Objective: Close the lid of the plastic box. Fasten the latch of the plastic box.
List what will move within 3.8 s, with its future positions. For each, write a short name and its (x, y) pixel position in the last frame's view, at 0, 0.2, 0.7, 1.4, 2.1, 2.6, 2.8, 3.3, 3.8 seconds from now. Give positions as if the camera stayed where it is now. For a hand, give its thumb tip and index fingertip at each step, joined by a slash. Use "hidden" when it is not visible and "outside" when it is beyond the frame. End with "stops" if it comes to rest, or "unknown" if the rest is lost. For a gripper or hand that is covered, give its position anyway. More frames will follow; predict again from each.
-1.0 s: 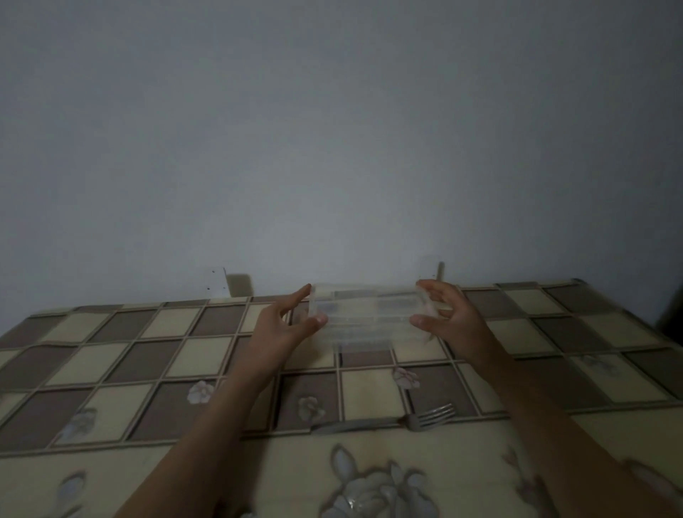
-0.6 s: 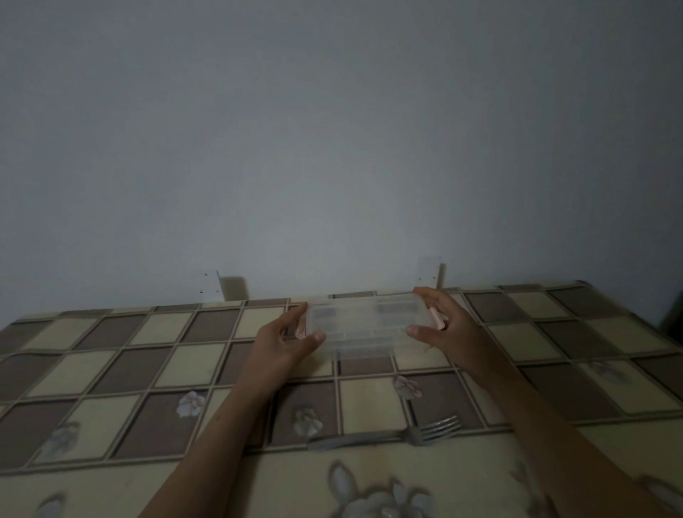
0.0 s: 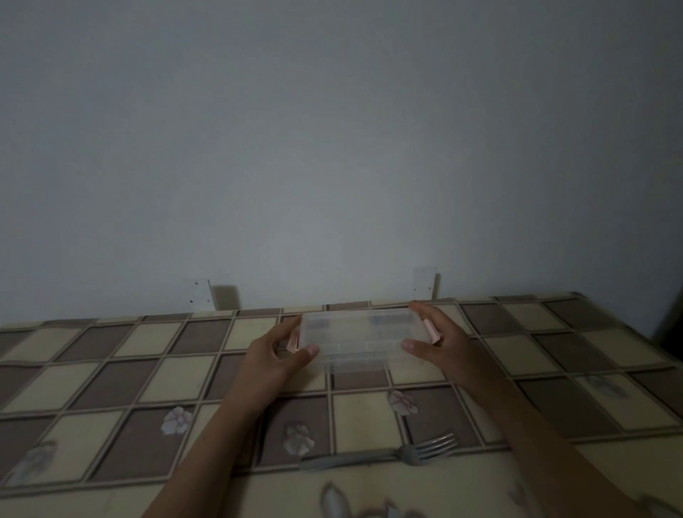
left hand: (312, 350)/(308, 319) (317, 350)/(316, 322) (333, 336)/(326, 309) (424, 339)/(415, 314) (424, 341)/(414, 316) (425, 342)/(415, 317) (423, 340)/(421, 304) (427, 340)/(427, 310) (427, 340)/(426, 311)
right hand: (403, 343)/(408, 307) (403, 344)/(405, 310) (431, 312)/(429, 298) (424, 322)/(422, 323) (424, 320)/(434, 334) (424, 321)/(435, 333) (425, 325)/(435, 333) (429, 331)/(434, 334) (429, 331)/(434, 334)

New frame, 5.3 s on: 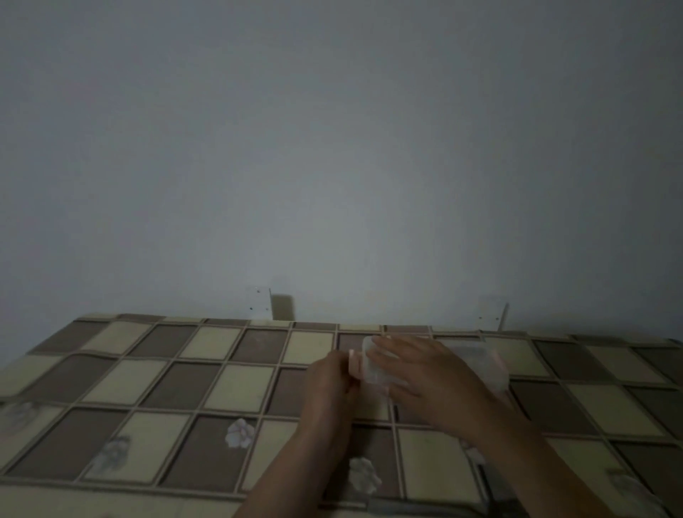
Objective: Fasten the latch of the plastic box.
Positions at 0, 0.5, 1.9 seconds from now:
left hand: (354, 363)/(358, 361) (363, 357)/(372, 344) (359, 355)/(370, 358)

